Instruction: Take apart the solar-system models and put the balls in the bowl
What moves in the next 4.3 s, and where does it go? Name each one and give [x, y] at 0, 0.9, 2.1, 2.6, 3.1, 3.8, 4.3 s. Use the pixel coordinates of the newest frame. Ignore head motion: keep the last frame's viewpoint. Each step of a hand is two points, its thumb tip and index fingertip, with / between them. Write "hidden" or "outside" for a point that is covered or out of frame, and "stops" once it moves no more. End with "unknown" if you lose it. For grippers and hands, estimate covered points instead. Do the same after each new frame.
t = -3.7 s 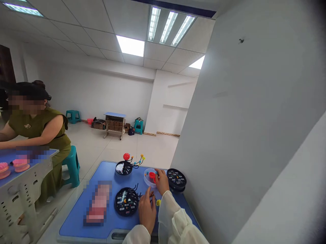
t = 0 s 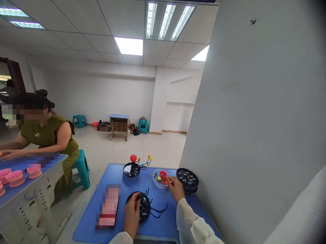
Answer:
short black planet arm: hidden [142, 195] hidden hidden [173, 202] [162, 179] hidden
left hand: [202, 197]/[204, 194] [207, 199]/[210, 200] outside unknown
right hand: [230, 175]/[226, 178] [210, 195]/[208, 200] outside outside [240, 208]/[234, 207] [226, 173]/[222, 175] [212, 200]/[211, 198]

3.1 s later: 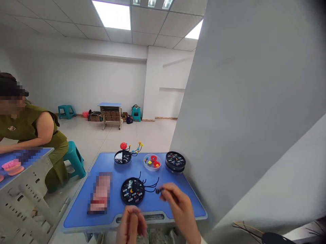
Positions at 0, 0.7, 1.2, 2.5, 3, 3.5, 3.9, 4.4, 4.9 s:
short black planet arm: [159, 191] [152, 169] hidden hidden hidden hidden hidden hidden hidden
short black planet arm: hidden hidden [135, 185] [150, 225] [147, 222] [144, 218] [144, 209] [153, 170] [152, 168]
right hand: [226, 188]/[221, 187] [216, 157]/[212, 159] [202, 182]/[201, 180] [220, 223]/[219, 232] unknown

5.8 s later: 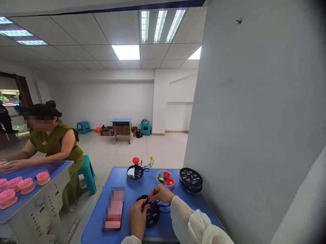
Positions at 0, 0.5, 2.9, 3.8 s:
black curved planet arm: [152, 195] [148, 197] [183, 200] [164, 182]
left hand: [211, 202]/[213, 202] [210, 202]/[213, 202] [216, 224]/[207, 207] [202, 215]/[202, 208]
right hand: [212, 200]/[211, 200] [211, 202]/[210, 200] [238, 202]/[233, 202] [229, 176]/[229, 181]

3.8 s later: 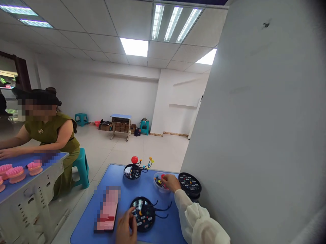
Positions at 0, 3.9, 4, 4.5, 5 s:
black curved planet arm: [155, 204] [163, 178] [161, 178] hidden hidden
left hand: [196, 216]/[197, 208] [197, 215]/[199, 212] [195, 216]/[197, 211] [202, 208]/[204, 201] [203, 204]/[206, 206]
right hand: [227, 178]/[227, 183] [223, 177]/[226, 179] [225, 177]/[226, 181] [212, 203]/[212, 208] [213, 199]/[212, 204]

